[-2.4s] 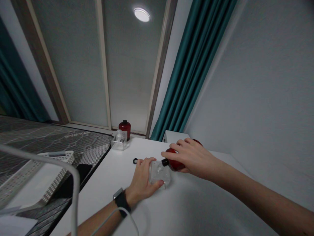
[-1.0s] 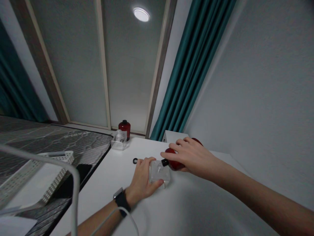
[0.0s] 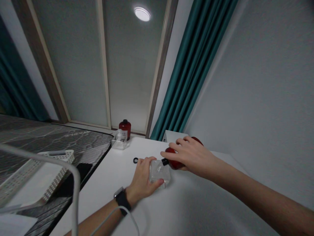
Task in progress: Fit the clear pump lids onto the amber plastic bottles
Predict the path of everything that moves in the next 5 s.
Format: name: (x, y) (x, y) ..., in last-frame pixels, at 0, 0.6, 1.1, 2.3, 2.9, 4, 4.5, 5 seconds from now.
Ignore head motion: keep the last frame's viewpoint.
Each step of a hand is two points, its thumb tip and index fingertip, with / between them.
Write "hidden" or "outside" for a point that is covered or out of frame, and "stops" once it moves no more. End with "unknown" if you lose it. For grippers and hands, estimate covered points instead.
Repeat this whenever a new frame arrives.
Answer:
amber plastic bottle: (182, 155) (181, 155) (178, 152) (175, 155) stops
left hand: (162, 178)/(156, 162) (163, 179)/(156, 162) (162, 176)/(155, 161) (159, 174)/(152, 158) (160, 176)/(155, 160) (162, 174)/(161, 162) (164, 178)/(162, 164) (166, 178)/(168, 157)
right hand: (175, 165)/(163, 155) (175, 165)/(162, 155) (175, 166)/(163, 147) (174, 158)/(182, 145) (160, 185)/(164, 160) (161, 186)/(162, 164) (164, 188)/(161, 166) (159, 188)/(168, 162)

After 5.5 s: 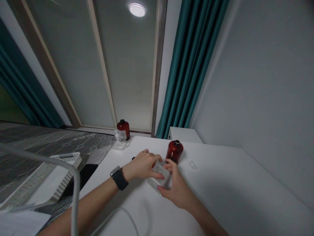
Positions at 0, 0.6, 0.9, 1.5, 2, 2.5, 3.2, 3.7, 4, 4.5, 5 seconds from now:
clear pump lid with tube: (191, 163) (191, 163) (191, 163) (191, 163) (191, 163) (193, 163) (198, 153) (173, 166) (168, 168) stops
left hand: (164, 179)/(161, 163) (163, 178)/(152, 170) (162, 180)/(152, 173) (144, 162)/(141, 163) (136, 161)/(136, 158) (142, 165)/(146, 157) (149, 177)/(156, 166) (145, 167)/(148, 162) (148, 168)/(151, 166) stops
right hand: (160, 187)/(165, 161) (171, 179)/(169, 160) (160, 193)/(165, 159) (165, 188)/(165, 159) (172, 178)/(168, 159) (192, 164)/(191, 159) (199, 154)/(200, 154) (177, 168)/(176, 165) (174, 171)/(173, 167) (170, 170)/(171, 161) (167, 173)/(171, 159)

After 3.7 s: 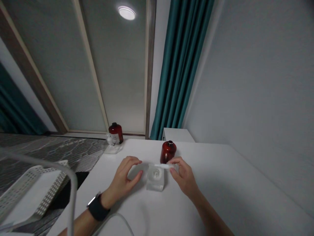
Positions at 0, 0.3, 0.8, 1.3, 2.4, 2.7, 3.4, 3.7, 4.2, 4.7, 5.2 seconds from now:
clear pump lid with tube: (166, 166) (162, 169) (161, 169) (162, 169) (159, 167) (157, 170) stops
left hand: (139, 169)/(142, 165) (142, 171)/(145, 168) (141, 170)/(143, 170) (142, 171)/(145, 171) (151, 179)/(155, 170) (151, 179)/(154, 171) (151, 179)/(153, 174) (151, 179)/(153, 173) (151, 179)/(153, 175) stops
right hand: (170, 168)/(170, 165) (168, 171)/(167, 168) (164, 171)/(164, 162) (161, 174)/(165, 159) (162, 168)/(159, 153) (160, 171)/(155, 157) (159, 175)/(156, 157) (159, 176)/(160, 157) (161, 173)/(163, 156) (162, 177)/(161, 157) (162, 178)/(160, 159)

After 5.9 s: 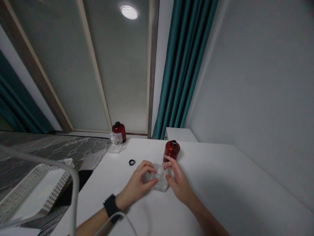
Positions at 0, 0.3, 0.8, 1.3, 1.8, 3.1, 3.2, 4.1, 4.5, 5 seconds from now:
left hand: (157, 178)/(157, 175) (156, 178)/(156, 175) (156, 179)/(157, 175) (155, 181)/(156, 164) (155, 182)/(156, 165) (157, 188)/(157, 166) (157, 188)/(158, 167) (158, 191)/(157, 169) (160, 190)/(157, 170) (157, 190)/(158, 169)
right hand: (167, 176)/(165, 158) (167, 177)/(165, 157) (162, 176)/(163, 158) (162, 174)/(162, 157) (161, 175)/(161, 158) (158, 176)/(155, 162) (157, 175)/(155, 162) (157, 173)/(156, 163) (158, 173)/(159, 160) (160, 185)/(157, 164)

